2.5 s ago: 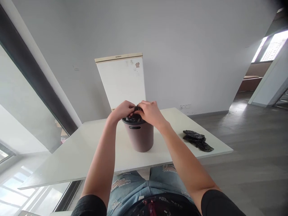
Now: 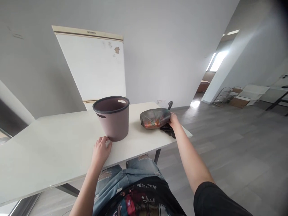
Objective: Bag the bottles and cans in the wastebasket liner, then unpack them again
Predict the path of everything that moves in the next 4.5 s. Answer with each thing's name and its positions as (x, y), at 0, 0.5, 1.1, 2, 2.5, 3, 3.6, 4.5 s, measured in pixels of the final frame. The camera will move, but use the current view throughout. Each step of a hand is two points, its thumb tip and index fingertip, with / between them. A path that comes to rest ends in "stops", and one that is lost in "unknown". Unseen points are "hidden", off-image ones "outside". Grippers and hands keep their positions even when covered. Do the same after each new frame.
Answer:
empty black bin liner: (168, 130) (168, 130) (168, 130) (169, 133) (143, 146) (138, 134) (138, 143) (125, 152)
left hand: (110, 142)/(109, 141) (111, 144)/(110, 143) (111, 144)/(111, 143) (112, 142)/(111, 142) (132, 145)/(131, 141) (100, 131)/(102, 129) (110, 141)/(111, 150) (107, 140)/(109, 137)

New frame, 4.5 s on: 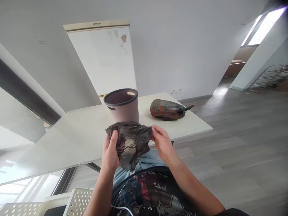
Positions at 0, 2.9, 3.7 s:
empty black bin liner: (130, 142) (117, 110) (125, 105)
left hand: (116, 130)/(119, 128) (110, 125)/(107, 111) (108, 110)/(114, 109)
right hand: (151, 127)/(150, 134) (122, 98)/(120, 98) (138, 91)/(134, 95)

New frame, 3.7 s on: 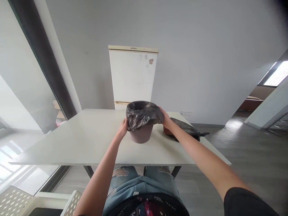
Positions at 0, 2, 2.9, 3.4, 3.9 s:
mauve wastebasket: (141, 126) (141, 126) (140, 116) (166, 111) (171, 113)
empty black bin liner: (143, 115) (143, 118) (141, 108) (169, 105) (174, 105)
left hand: (127, 116)/(129, 116) (129, 131)/(134, 122) (123, 121)/(128, 121) (125, 122)/(129, 124) (125, 122)/(128, 127)
right hand: (159, 105)/(153, 109) (132, 113)/(136, 113) (149, 108)/(149, 107) (176, 104)/(174, 103) (190, 117)/(189, 120)

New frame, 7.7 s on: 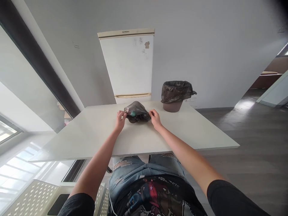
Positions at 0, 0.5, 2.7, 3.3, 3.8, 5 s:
left hand: (127, 113)/(126, 117) (135, 122)/(133, 119) unknown

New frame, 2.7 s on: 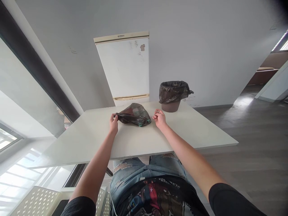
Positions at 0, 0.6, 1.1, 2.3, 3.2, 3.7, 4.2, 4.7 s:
clear bottle with teal cap: hidden (145, 122) (145, 122) (146, 118) (144, 123) (143, 123) (91, 106) (97, 114)
right hand: (154, 111)/(155, 110) (151, 111)/(149, 114) (156, 112)/(153, 109) (148, 121)/(144, 115) (150, 117)/(145, 114) (148, 119)/(141, 118) (148, 120)/(143, 120) (149, 121)/(145, 122)

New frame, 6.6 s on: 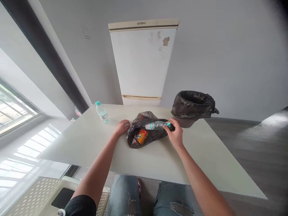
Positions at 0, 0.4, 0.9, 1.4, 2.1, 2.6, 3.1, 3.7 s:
filled black trash bag: (146, 130) (144, 132) (144, 132) (148, 134) (147, 133) (150, 134) (152, 134) (154, 136)
clear bottle with teal cap: (157, 125) (164, 134) (152, 141) (93, 130) (90, 127) (93, 127) stops
orange drink can: (141, 136) (141, 136) (141, 136) (141, 136) (141, 136) (139, 134) (118, 132) (116, 131)
left hand: (129, 125)/(131, 125) (127, 122)/(129, 122) (157, 147)/(153, 132) (101, 129)/(90, 125) (100, 131)/(94, 129) (142, 139)/(138, 134) (113, 139)/(116, 129) (118, 138)/(116, 126)
right hand: (165, 126)/(169, 121) (172, 133)/(173, 127) (164, 149)/(168, 135) (168, 151)/(166, 149) (168, 151)/(167, 151) (168, 151)/(168, 148) (177, 152)/(173, 149) (179, 155)/(177, 150)

